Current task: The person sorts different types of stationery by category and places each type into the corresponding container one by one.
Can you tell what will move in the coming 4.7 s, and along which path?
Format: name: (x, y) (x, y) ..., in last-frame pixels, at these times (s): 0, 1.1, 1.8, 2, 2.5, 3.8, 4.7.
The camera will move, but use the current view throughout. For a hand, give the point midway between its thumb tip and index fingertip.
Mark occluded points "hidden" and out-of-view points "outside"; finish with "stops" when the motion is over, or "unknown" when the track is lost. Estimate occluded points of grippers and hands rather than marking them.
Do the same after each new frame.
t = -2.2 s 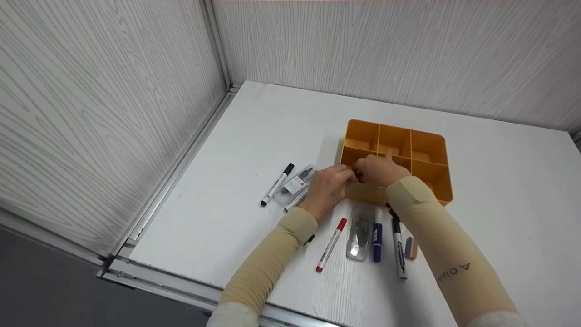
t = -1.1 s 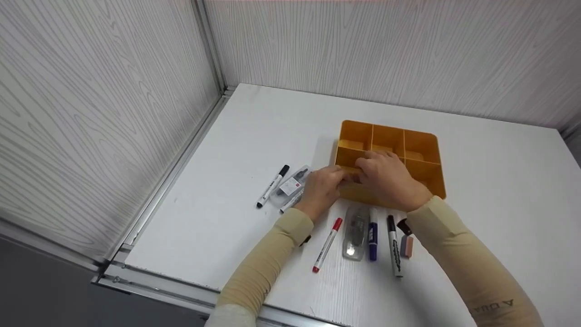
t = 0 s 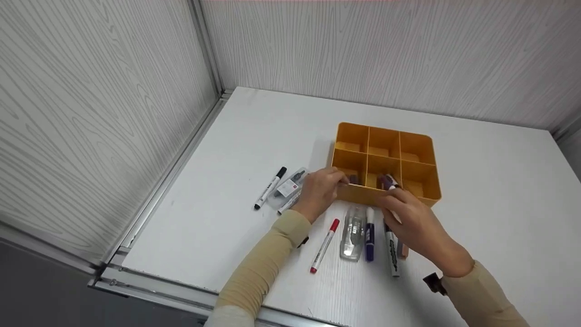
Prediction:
grey and orange eraser: (403, 250) (401, 248) (406, 240) (403, 232) (389, 195) (344, 169) hidden
right hand: (376, 204) (393, 241) (398, 233) (395, 229) (382, 203) (336, 168) (333, 173)

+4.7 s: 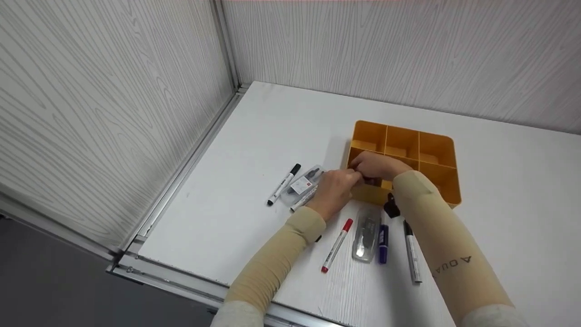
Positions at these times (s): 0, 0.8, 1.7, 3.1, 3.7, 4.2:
black-capped white marker: (412, 253) (412, 253) (412, 253) (410, 246) (411, 244) (418, 240)
right hand: (348, 172) (349, 166) (392, 172) (401, 246) (404, 247) (411, 243)

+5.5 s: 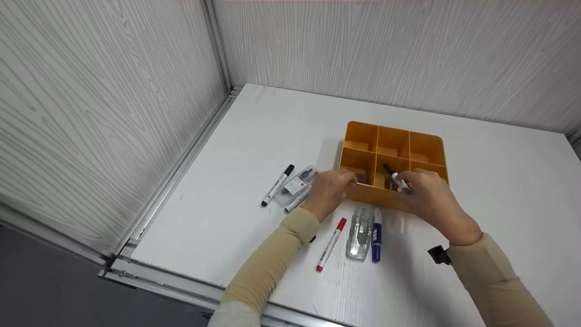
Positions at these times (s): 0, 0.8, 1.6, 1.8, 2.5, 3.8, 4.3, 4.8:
black-capped white marker: (399, 180) (380, 176) (380, 176) (381, 177) (386, 181) stops
blue marker with white cap: (377, 236) (377, 236) (377, 236) (377, 236) (377, 236) (383, 230) (386, 231) (393, 228)
right hand: (396, 183) (379, 177) (380, 176) (380, 174) (380, 187) (375, 236) (379, 238) (389, 235)

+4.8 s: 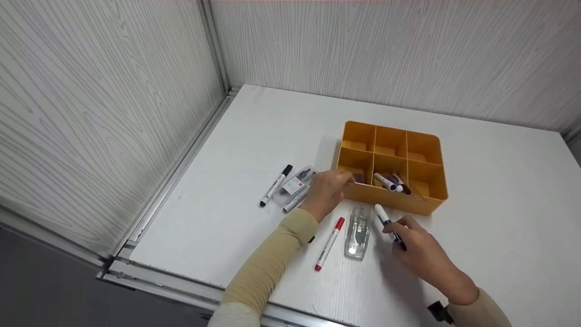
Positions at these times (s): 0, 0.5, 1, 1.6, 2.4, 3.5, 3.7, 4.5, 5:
blue marker with white cap: (390, 227) (394, 198) (390, 185) (382, 182) hidden hidden hidden (381, 182) (381, 182)
right hand: (387, 234) (393, 207) (388, 190) (382, 187) (367, 181) (370, 177) (367, 183) (351, 227) (345, 235)

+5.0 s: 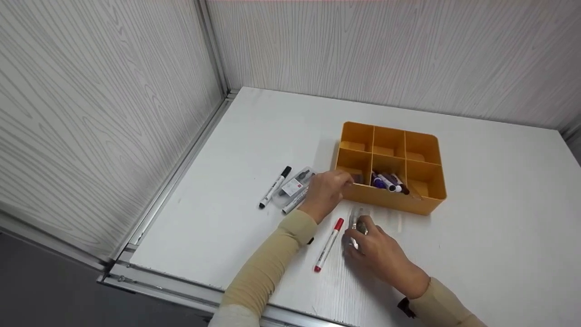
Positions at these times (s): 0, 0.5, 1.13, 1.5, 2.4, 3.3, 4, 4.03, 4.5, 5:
clear plastic compass case: (358, 229) (360, 229) (371, 224) (379, 221) (417, 178) (428, 160) (422, 158) stops
right hand: (344, 236) (346, 240) (369, 226) (382, 222) (424, 181) (427, 157) (418, 158) (418, 158) (418, 156) (428, 175)

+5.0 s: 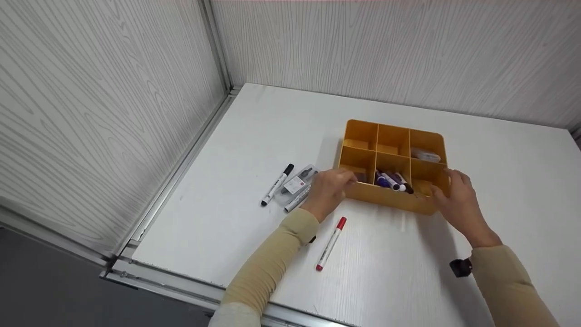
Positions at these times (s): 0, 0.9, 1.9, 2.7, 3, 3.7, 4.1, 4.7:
red-capped white marker: (331, 243) (331, 243) (333, 241) (339, 235) (352, 214) (374, 183) (376, 183) (379, 187)
left hand: (347, 177) (350, 176) (335, 225) (335, 229) (351, 209) (375, 170) (379, 171) (380, 166)
right hand: (433, 174) (431, 193) stops

